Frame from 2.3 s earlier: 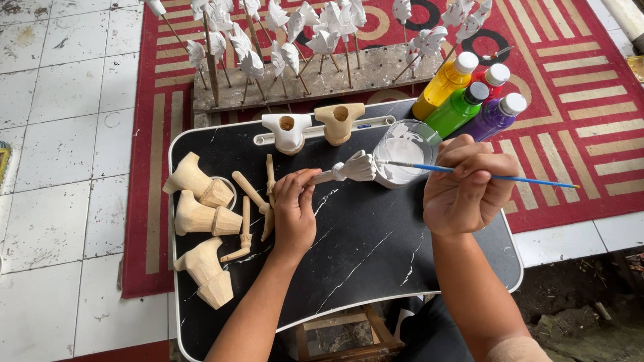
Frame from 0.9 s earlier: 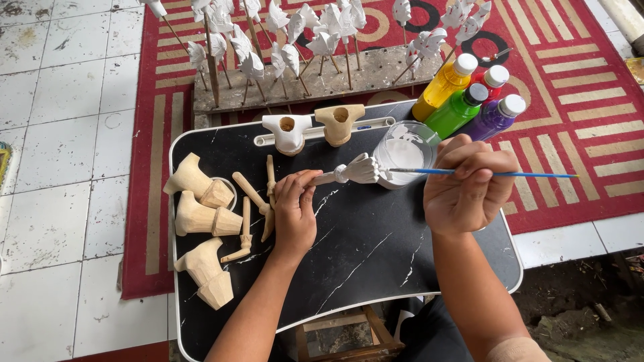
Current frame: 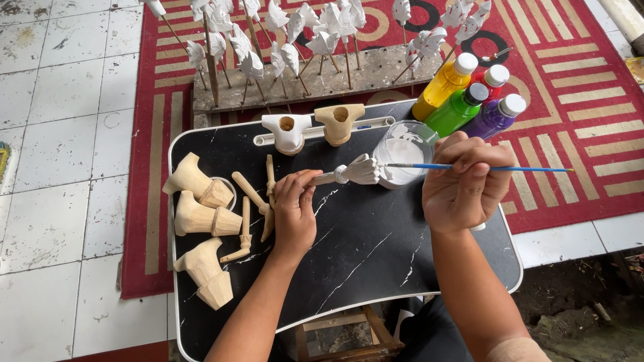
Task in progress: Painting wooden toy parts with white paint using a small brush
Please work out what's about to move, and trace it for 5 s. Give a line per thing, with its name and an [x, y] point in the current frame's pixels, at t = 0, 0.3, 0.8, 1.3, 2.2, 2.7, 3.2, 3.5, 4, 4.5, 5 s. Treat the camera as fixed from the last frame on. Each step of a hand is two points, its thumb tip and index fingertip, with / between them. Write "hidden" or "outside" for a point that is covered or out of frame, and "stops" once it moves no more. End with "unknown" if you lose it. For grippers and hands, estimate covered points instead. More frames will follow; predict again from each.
white-painted wooden puppet arm: [337, 175] [338, 176] [338, 175] [338, 175] [339, 176] [338, 176] [340, 178] [340, 177] [331, 168] [326, 159] [324, 159]
thin blue paintbrush: [476, 168] [477, 169] [475, 169] [475, 172] [477, 160] [469, 159] [460, 146] [460, 145] [483, 120] [429, 127] [427, 131]
right hand: [490, 163]/[464, 171] [490, 165]/[463, 173] [487, 164]/[460, 172] [486, 167]/[461, 175] [493, 153]/[470, 162] [485, 154]/[464, 160] [475, 140]/[457, 147] [471, 138]/[455, 145] [480, 110]/[457, 122] [418, 125]/[416, 134] [418, 126]/[417, 135]

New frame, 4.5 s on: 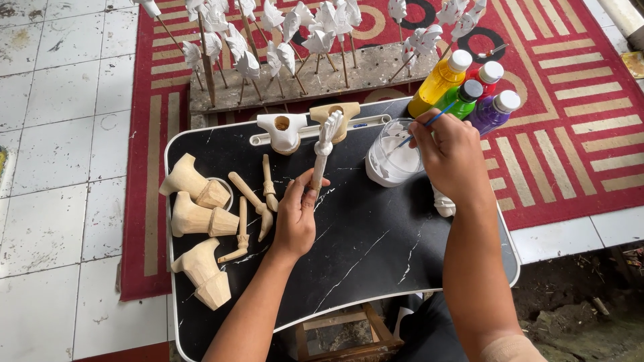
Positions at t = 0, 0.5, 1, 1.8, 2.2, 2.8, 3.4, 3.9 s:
white-painted wooden puppet arm: [322, 158] [320, 158] [321, 152] [337, 148] [337, 144] [341, 149] stops
thin blue paintbrush: [425, 125] [423, 128] [482, 143] [402, 177] [409, 169] [420, 153] [411, 159] [403, 158]
right hand: [413, 123]/[412, 131] [414, 123]/[413, 133] [489, 137]/[464, 135] [403, 179]/[392, 170] [405, 167]/[397, 160] [415, 149]/[405, 142] [405, 153]/[397, 146] [398, 154]/[391, 150]

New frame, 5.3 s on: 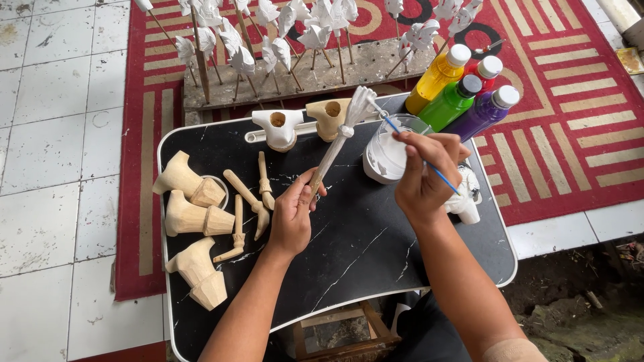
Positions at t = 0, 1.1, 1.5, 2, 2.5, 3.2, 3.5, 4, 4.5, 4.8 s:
thin blue paintbrush: [414, 146] [414, 151] [404, 158] [403, 155] [415, 149] [410, 152] [416, 152] [408, 158] [401, 158] [399, 159]
right hand: [409, 145]/[400, 137] [408, 147]/[398, 137] [401, 155]/[388, 147] [397, 151]/[387, 144] [411, 147]/[401, 137] [403, 150]/[394, 140] [410, 147]/[398, 138] [405, 153]/[393, 145] [395, 152]/[386, 145] [397, 154]/[385, 148]

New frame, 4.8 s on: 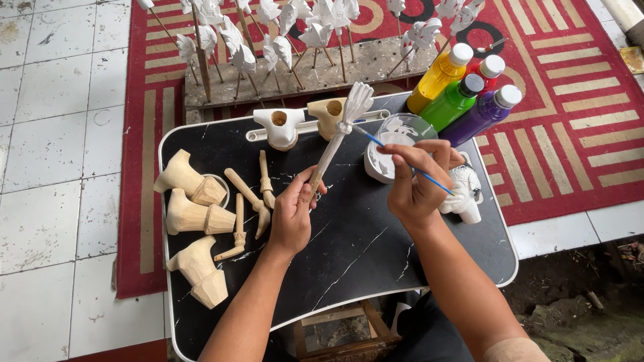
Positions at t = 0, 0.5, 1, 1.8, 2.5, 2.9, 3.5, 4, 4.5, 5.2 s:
thin blue paintbrush: [401, 159] [401, 159] [417, 149] [417, 151] [420, 148] [414, 160] [424, 163] [409, 167] [415, 165] [432, 133]
right hand: [399, 153]/[387, 147] [398, 155]/[386, 149] [413, 150]/[404, 135] [417, 153]/[406, 140] [422, 151]/[411, 137] [412, 159]/[398, 149] [430, 164]/[412, 153] [407, 163]/[393, 156] [418, 161]/[401, 155] [424, 121]/[416, 137]

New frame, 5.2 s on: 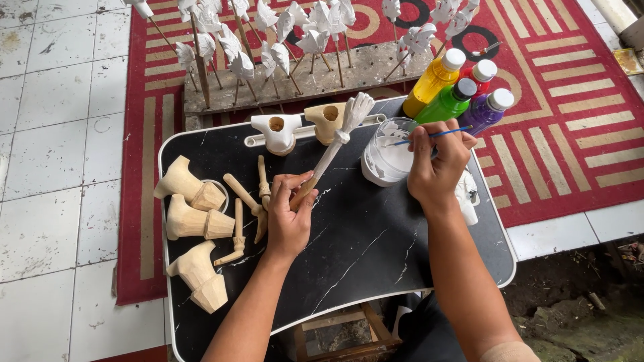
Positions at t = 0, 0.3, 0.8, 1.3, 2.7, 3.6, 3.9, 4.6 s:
white-painted wooden puppet arm: [332, 150] [333, 150] [335, 149] [334, 147] [335, 148] [329, 144] [326, 142] [320, 142]
thin blue paintbrush: [427, 137] [418, 137] [414, 139] [414, 139] [470, 140] [407, 171] [383, 185] [373, 176]
left hand: [316, 189]/[313, 174] [317, 189]/[314, 174] [315, 189]/[313, 175] [316, 188]/[309, 182] stops
right hand: [419, 124]/[411, 141] [410, 127]/[406, 143] [409, 129]/[405, 146] [408, 128]/[404, 146] [475, 129]/[453, 137] [401, 167]/[390, 162] [372, 182]/[367, 179] [373, 172]/[359, 169]

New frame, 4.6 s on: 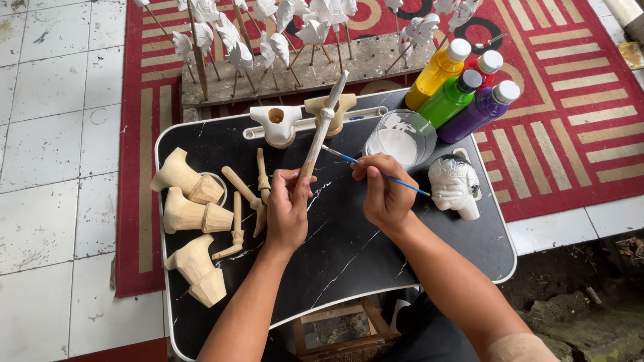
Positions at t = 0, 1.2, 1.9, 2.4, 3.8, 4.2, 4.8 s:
thin blue paintbrush: [374, 170] [374, 172] [373, 173] [360, 190] [362, 179] [360, 183] [357, 187]
left hand: [304, 177]/[305, 177] [305, 179]/[308, 178] [303, 179]/[309, 182] [299, 178]/[309, 184] [292, 179]/[307, 186] [290, 178]/[306, 187] [287, 177]/[306, 184]
right hand: [374, 166]/[360, 163] [372, 168]/[359, 164] [370, 168]/[356, 165] [353, 186]/[341, 187] [358, 179]/[344, 176] [356, 178]/[342, 181] [350, 183]/[338, 186]

